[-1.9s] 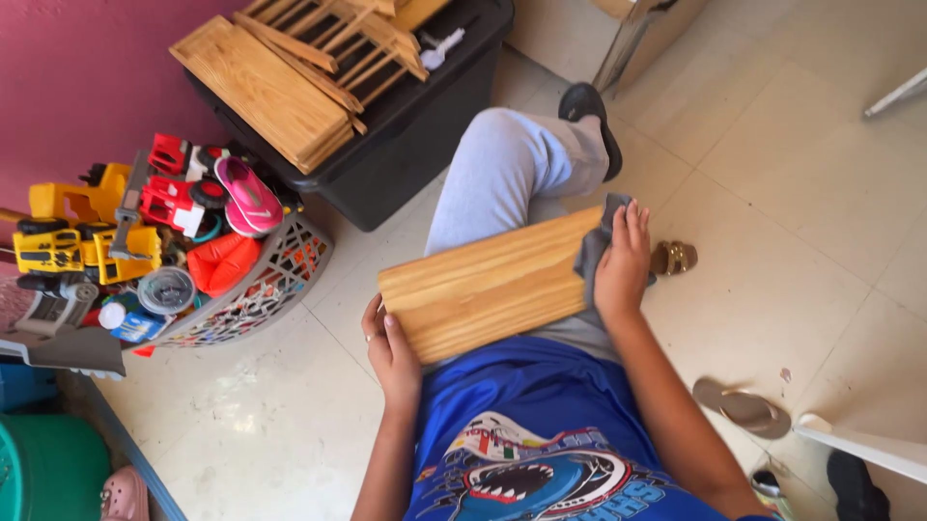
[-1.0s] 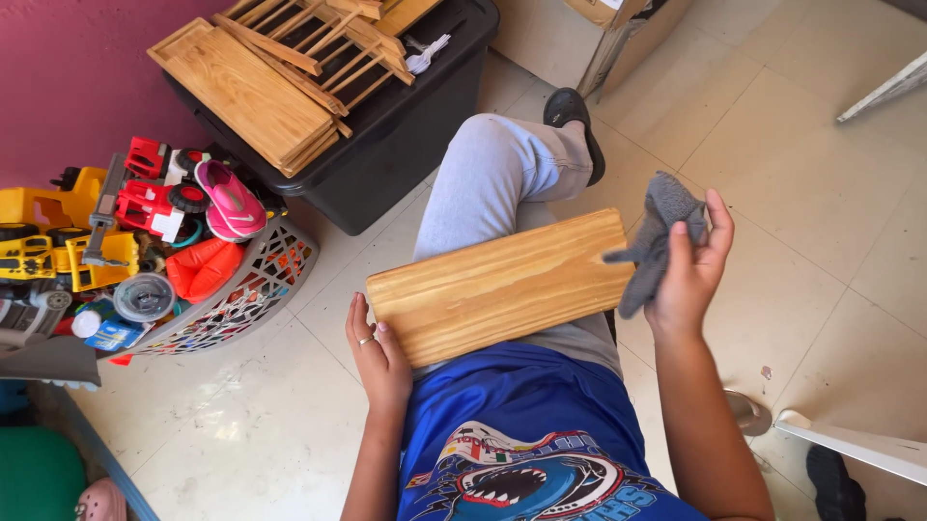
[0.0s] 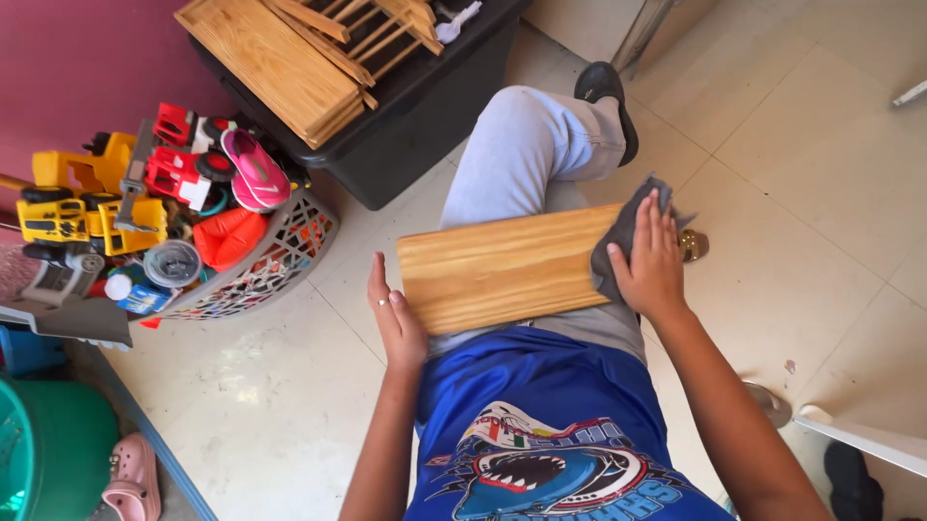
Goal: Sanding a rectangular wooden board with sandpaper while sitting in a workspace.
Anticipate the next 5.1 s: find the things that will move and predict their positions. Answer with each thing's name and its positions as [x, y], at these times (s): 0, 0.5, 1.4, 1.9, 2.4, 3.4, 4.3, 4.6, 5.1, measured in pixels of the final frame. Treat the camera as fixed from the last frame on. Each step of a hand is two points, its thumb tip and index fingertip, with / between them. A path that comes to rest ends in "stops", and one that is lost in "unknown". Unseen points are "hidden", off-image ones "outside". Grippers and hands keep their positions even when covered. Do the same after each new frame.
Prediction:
gray sanding cloth: [626, 239] [622, 231] [636, 262] [595, 208] [641, 286] [619, 258] [609, 255] [604, 238] [558, 235]
left hand: [393, 292]/[376, 258] [400, 292]/[395, 260] [406, 281]/[374, 250] [407, 291]/[388, 262] [406, 276]/[401, 247] [409, 280]/[401, 251] [405, 283]/[401, 254] [402, 285]/[405, 256] [402, 286]/[414, 262]
right hand: [605, 246]/[643, 198] [611, 241]/[645, 194] [604, 272]/[636, 224] [578, 196]/[612, 156] [613, 315]/[637, 274] [608, 264]/[633, 224] [563, 296]/[562, 246] [547, 250]/[565, 195] [520, 252]/[513, 216]

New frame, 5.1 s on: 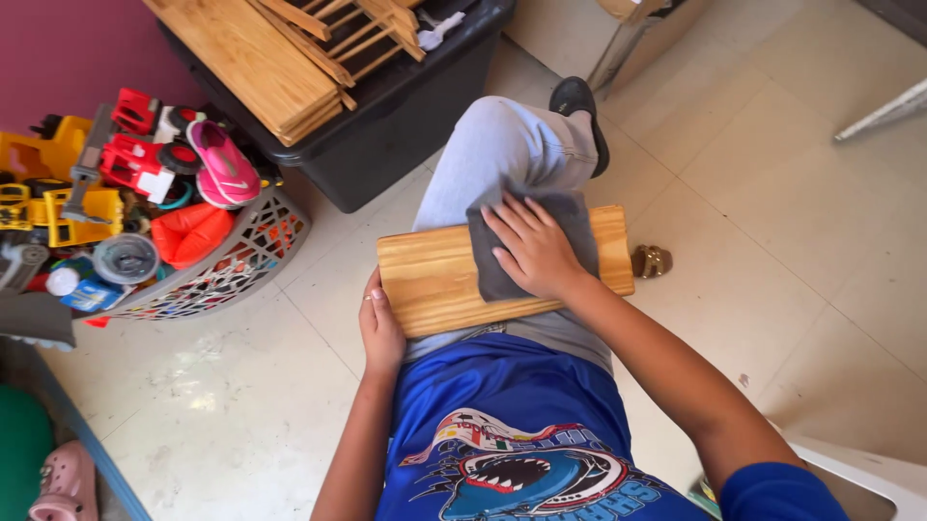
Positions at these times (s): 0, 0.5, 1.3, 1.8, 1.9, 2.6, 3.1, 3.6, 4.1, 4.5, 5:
rectangular wooden tray: [505, 271] [514, 277] [524, 282] [517, 281] [512, 287] [505, 282] [499, 283] [532, 281] [516, 257] [517, 260] [530, 274]
gray sanding cloth: [533, 243] [532, 277] [573, 269] [620, 280] [613, 285] [598, 276] [575, 271] [415, 259] [429, 257] [426, 290] [447, 298]
left hand: [376, 289]/[388, 265] [376, 288]/[396, 269] [365, 286]/[389, 267] [376, 290]/[360, 266] [394, 288]/[376, 261] [462, 250]/[492, 232] [350, 270]/[377, 256] [336, 285]/[363, 264] [340, 295]/[348, 272] [340, 292]/[360, 263] [350, 274]/[354, 250]
right hand: [496, 258]/[490, 223] [493, 323]/[479, 279] [524, 299]/[536, 244] [658, 267]/[648, 239] [663, 265]/[646, 239] [598, 280]/[628, 241] [550, 280]/[563, 235] [377, 325]/[350, 278] [402, 310]/[374, 288] [405, 337]/[370, 296] [429, 327]/[410, 274]

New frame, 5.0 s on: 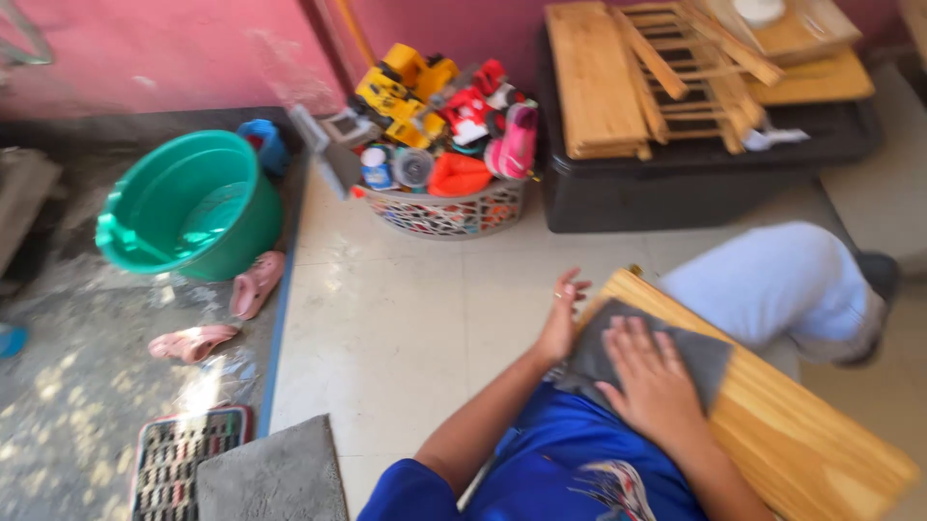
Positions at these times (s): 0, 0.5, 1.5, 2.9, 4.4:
rectangular wooden tray: [731, 405] [708, 385] [722, 397] [741, 404] [721, 386]
gray sanding cloth: [645, 365] [808, 458] [608, 351] [637, 345] [838, 449]
left hand: [567, 286]/[576, 269] [579, 288]/[590, 273] [537, 280]/[592, 276] [548, 287]/[607, 287] [630, 319]/[626, 288]
right hand: [609, 375]/[628, 321] [770, 451]/[835, 419] [566, 374]/[584, 312] [605, 338]/[603, 317] [919, 458]/[870, 428]

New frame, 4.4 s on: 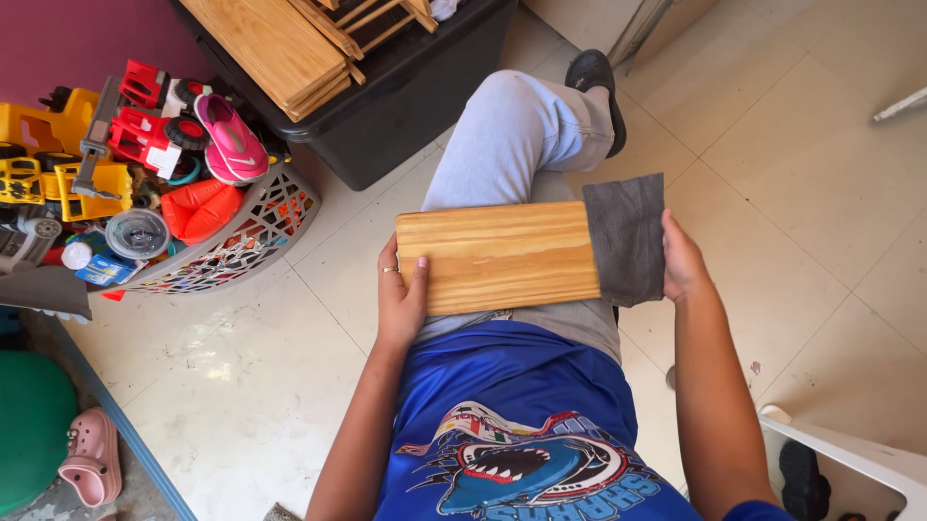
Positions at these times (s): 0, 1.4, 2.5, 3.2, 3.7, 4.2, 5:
rectangular wooden tray: [526, 256] [524, 245] [536, 266] [519, 250] [517, 256] [542, 278] [584, 280]
gray sanding cloth: [626, 239] [635, 264] [651, 240] [637, 246] [625, 274] [703, 267] [492, 287]
left hand: [420, 258]/[402, 231] [419, 256]/[405, 233] [442, 288]/[422, 263] [416, 268]/[394, 237] [432, 288]/[447, 237] [454, 281]/[450, 249] [427, 263]/[421, 199]
right hand: [666, 212]/[636, 208] [631, 266]/[671, 231] [613, 239]/[630, 202] [591, 238]/[622, 198] [624, 243]/[628, 228] [722, 235]/[712, 239] [434, 333]/[440, 256]

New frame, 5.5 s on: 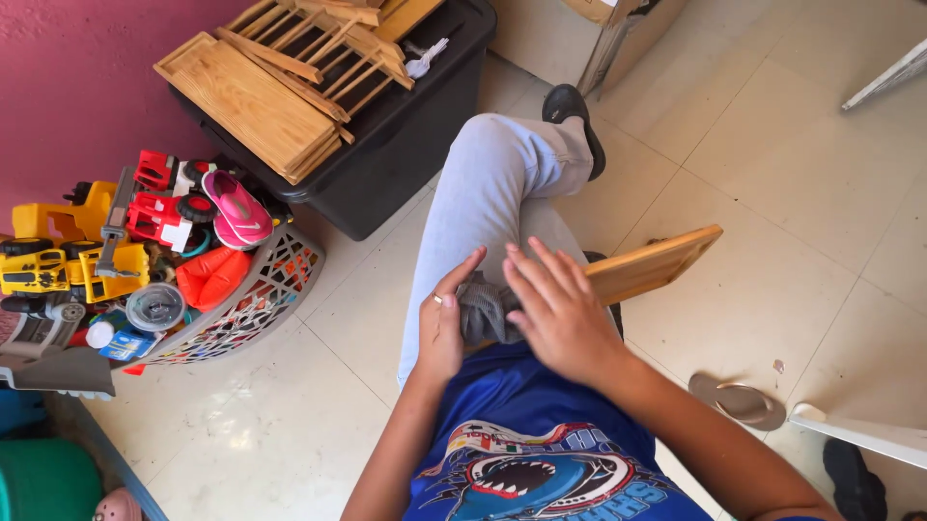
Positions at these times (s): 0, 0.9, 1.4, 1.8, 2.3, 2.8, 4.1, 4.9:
rectangular wooden tray: [597, 285] [624, 274] [534, 293] [475, 282] [478, 287] [498, 281] [505, 273] [508, 282]
gray sanding cloth: [490, 308] [588, 285] [601, 293] [682, 255] [614, 268] [597, 250] [504, 248] [577, 204]
left hand: [446, 290]/[475, 253] [520, 327]/[511, 274] [410, 315]/[418, 305] [339, 319]/[362, 308] [340, 308]/[365, 302] [379, 303]/[387, 286] [382, 305]/[395, 285] [386, 300]/[400, 283]
right hand: [509, 310]/[501, 264] [532, 312]/[515, 260] [619, 265]/[608, 227] [765, 236]/[718, 226] [625, 276]/[622, 273] [564, 250]/[575, 247] [447, 302]/[460, 259] [577, 233]/[585, 222]

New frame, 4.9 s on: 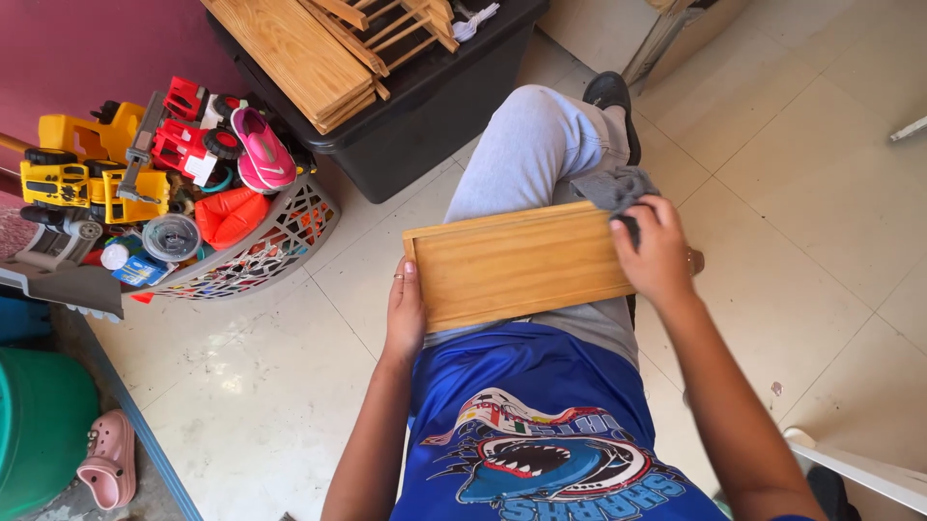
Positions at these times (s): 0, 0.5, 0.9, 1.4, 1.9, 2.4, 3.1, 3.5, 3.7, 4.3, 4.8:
rectangular wooden tray: [532, 263] [552, 256] [563, 265] [551, 264] [535, 249] [537, 265] [539, 260] [540, 257] [535, 249] [535, 262] [543, 264]
gray sanding cloth: [617, 194] [443, 224] [454, 221] [539, 260] [642, 212] [665, 254] [664, 229] [657, 268] [654, 236] [643, 293] [686, 245]
left hand: [408, 264]/[422, 249] [387, 274]/[419, 255] [407, 267]/[429, 259] [408, 260]/[424, 248] [408, 270]/[418, 255] [407, 257]/[420, 245] [414, 261]/[427, 255] stops
right hand: [611, 224]/[622, 214] [422, 290]/[416, 260] [437, 309]/[426, 271] [540, 315]/[554, 308] [623, 262]/[648, 238] [590, 282]/[632, 261] [611, 252]/[644, 228] [627, 288]/[651, 271] [626, 241]/[651, 224] [669, 259]/[687, 243] [706, 220]/[696, 228]

